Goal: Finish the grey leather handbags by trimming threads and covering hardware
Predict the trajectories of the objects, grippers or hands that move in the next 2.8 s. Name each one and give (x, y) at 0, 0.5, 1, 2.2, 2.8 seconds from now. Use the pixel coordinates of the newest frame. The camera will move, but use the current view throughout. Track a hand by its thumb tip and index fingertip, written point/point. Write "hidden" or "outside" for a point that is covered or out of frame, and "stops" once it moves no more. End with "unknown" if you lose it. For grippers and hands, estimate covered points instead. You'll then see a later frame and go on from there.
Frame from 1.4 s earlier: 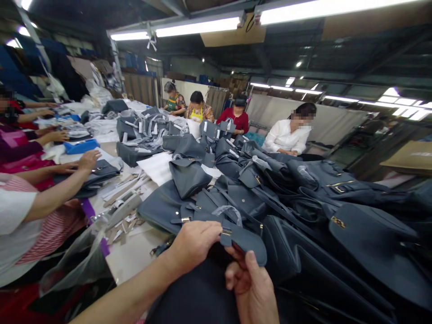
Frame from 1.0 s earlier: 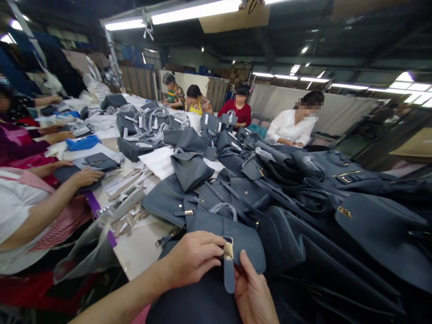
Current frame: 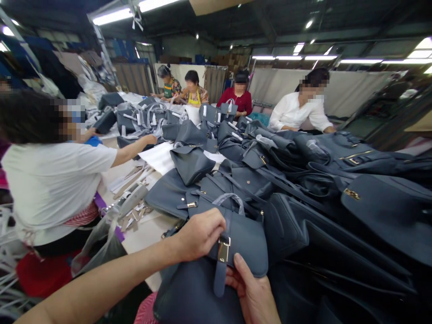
grey leather handbag with buckle flap: (209, 270) (207, 265) (212, 256) (217, 255) (212, 258)
left hand: (222, 223)/(223, 232) (195, 246)/(195, 233) (200, 260)/(207, 253) (235, 257)/(226, 246) (172, 201)/(176, 203)
right hand: (234, 254)/(228, 255) (244, 242)/(240, 239) (228, 221)/(223, 217) (221, 218)/(224, 221) (222, 217)/(222, 223)

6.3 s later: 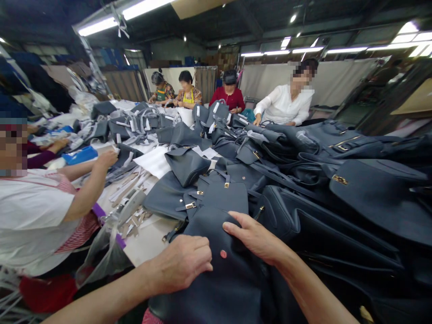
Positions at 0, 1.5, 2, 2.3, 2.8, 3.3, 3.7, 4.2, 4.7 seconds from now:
grey leather handbag with buckle flap: (211, 268) (215, 267) (213, 267) (213, 270) (210, 269) (213, 273) (213, 270) (211, 251) (208, 247)
left hand: (215, 262)/(208, 268) (194, 264)/(192, 269) (204, 259)/(205, 257) (218, 254)/(219, 264) (197, 230)/(203, 235) (220, 252)/(220, 261) (189, 211)/(197, 213) (245, 230)/(234, 218) (241, 235)/(238, 236)
right hand: (223, 223)/(218, 219) (224, 225)/(221, 217) (225, 222)/(222, 228) (226, 225)/(221, 228) (225, 226)/(220, 225) (225, 227)/(223, 234) (225, 226)/(223, 232) (196, 259)/(187, 257) (262, 250)/(255, 257)

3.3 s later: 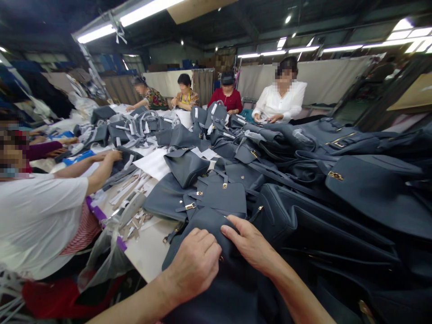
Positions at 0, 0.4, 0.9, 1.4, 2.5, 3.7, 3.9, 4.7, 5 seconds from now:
grey leather handbag with buckle flap: (211, 272) (210, 269) (210, 251) (207, 247) (210, 259) stops
left hand: (217, 250)/(218, 259) (186, 211)/(195, 213) (243, 229)/(232, 217) (239, 233)/(236, 235) (247, 248)/(246, 257) (242, 248)/(244, 256) (243, 249)/(245, 258) (245, 252)/(247, 262) (246, 250)/(247, 261)
right hand: (223, 226)/(221, 233) (223, 225)/(221, 231) (195, 259)/(186, 257) (259, 247)/(253, 255) (254, 257)/(253, 270) (259, 265)/(255, 279) (266, 261)/(255, 263) (256, 260)/(254, 261) (259, 257)/(251, 262)

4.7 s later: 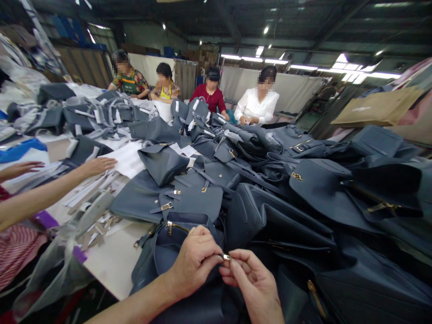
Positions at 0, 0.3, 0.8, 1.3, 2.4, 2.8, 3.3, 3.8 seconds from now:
grey leather handbag with buckle flap: (184, 265) (184, 265) (182, 265) (183, 264) (180, 265) (179, 263) (179, 262) (173, 250)
left hand: (221, 253)/(222, 263) (221, 252)/(222, 262) (219, 248)/(219, 259) (220, 247)/(217, 258) (216, 248)/(217, 254) (212, 243)/(214, 250) (213, 241)/(213, 246) (221, 267)/(219, 272)
right hand: (230, 261)/(228, 260) (233, 258)/(226, 262) (232, 260)/(229, 250) (232, 249)/(229, 257) (223, 252)/(226, 256) (221, 259)/(218, 265) (234, 267)/(227, 265) (206, 205)/(207, 204)

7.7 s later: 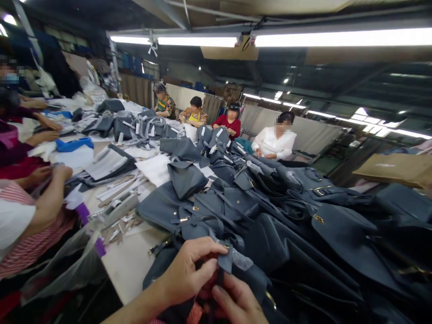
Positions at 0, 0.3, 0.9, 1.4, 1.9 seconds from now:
grey leather handbag with buckle flap: (206, 279) (206, 284) (213, 288) (216, 284) (215, 285)
left hand: (217, 260)/(229, 261) (219, 261)/(215, 252) (219, 280)/(213, 271) (221, 277)/(219, 270) (224, 283)/(225, 271)

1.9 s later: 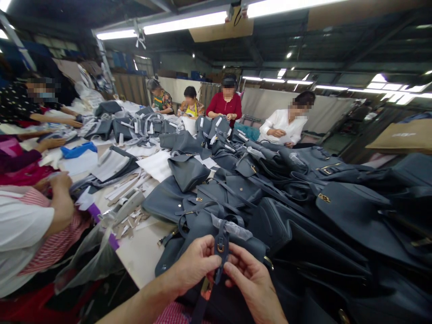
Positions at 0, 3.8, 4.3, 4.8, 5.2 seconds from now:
grey leather handbag with buckle flap: (215, 268) hidden hidden (204, 258) (196, 249)
small white tissue paper sheet: hidden outside outside outside (211, 254)
right hand: (222, 261)/(219, 245) outside outside unknown

